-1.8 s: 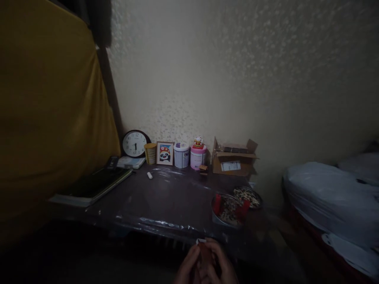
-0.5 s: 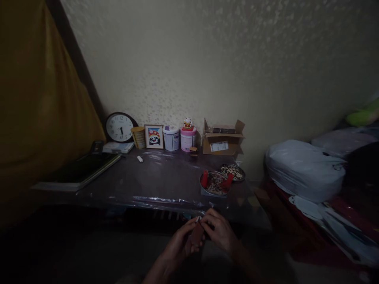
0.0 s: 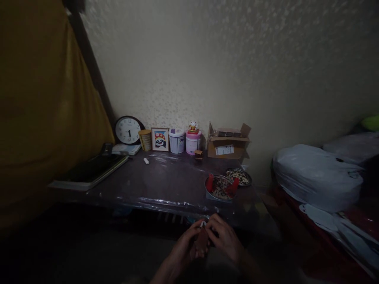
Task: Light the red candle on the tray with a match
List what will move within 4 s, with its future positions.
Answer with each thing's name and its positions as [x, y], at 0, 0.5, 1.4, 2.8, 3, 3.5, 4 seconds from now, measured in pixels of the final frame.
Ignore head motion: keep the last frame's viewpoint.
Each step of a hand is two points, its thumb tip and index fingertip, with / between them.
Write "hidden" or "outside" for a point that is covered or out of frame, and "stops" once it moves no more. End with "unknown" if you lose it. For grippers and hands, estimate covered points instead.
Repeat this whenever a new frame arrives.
small brown matchbox: [202, 236] [200, 229] [197, 223] [196, 219] [197, 216] [198, 215] [201, 215]
wooden matchstick: hidden [210, 212] [208, 219] hidden [201, 219] [210, 209] [206, 215]
left hand: [200, 229]/[204, 220] [195, 223]/[200, 213] [192, 220]/[195, 209] [190, 213]/[192, 211] [197, 218]/[194, 210] [192, 216]/[194, 212] [195, 218]/[195, 213]
right hand: [208, 227]/[207, 233] [211, 216]/[211, 216] [208, 221]/[210, 225] [204, 222]/[204, 227] [205, 220]/[205, 223] [214, 208]/[212, 208] [209, 214]/[207, 213]

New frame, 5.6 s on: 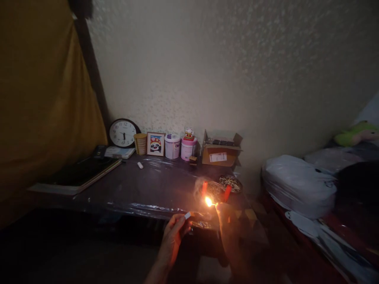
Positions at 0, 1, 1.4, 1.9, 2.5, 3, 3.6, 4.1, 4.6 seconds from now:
small brown matchbox: [190, 216] [197, 222] stops
wooden matchstick: [213, 204] [214, 198] [214, 191] [212, 182] [210, 182] [209, 183] [210, 182] [211, 182] [230, 184]
left hand: [184, 217]/[186, 218] [189, 221]/[190, 225] stops
right hand: [221, 207]/[217, 209] [220, 198]/[217, 200] [219, 193]/[218, 193] [216, 184]/[216, 184] [214, 185]/[215, 185] [213, 185]/[213, 185] [213, 184]/[213, 184] [214, 184]/[214, 184] [238, 190]/[240, 192]

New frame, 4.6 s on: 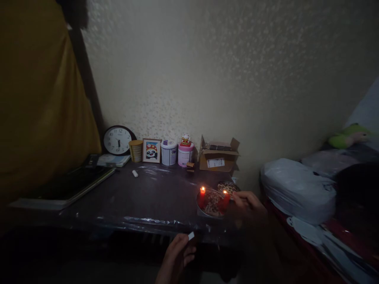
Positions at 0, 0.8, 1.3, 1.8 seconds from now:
wooden matchstick: [229, 194] [250, 204] [235, 193] [239, 199]
right hand: [237, 200]/[239, 202] [253, 205]/[254, 206] [237, 193]/[237, 195] [242, 196]/[241, 201]

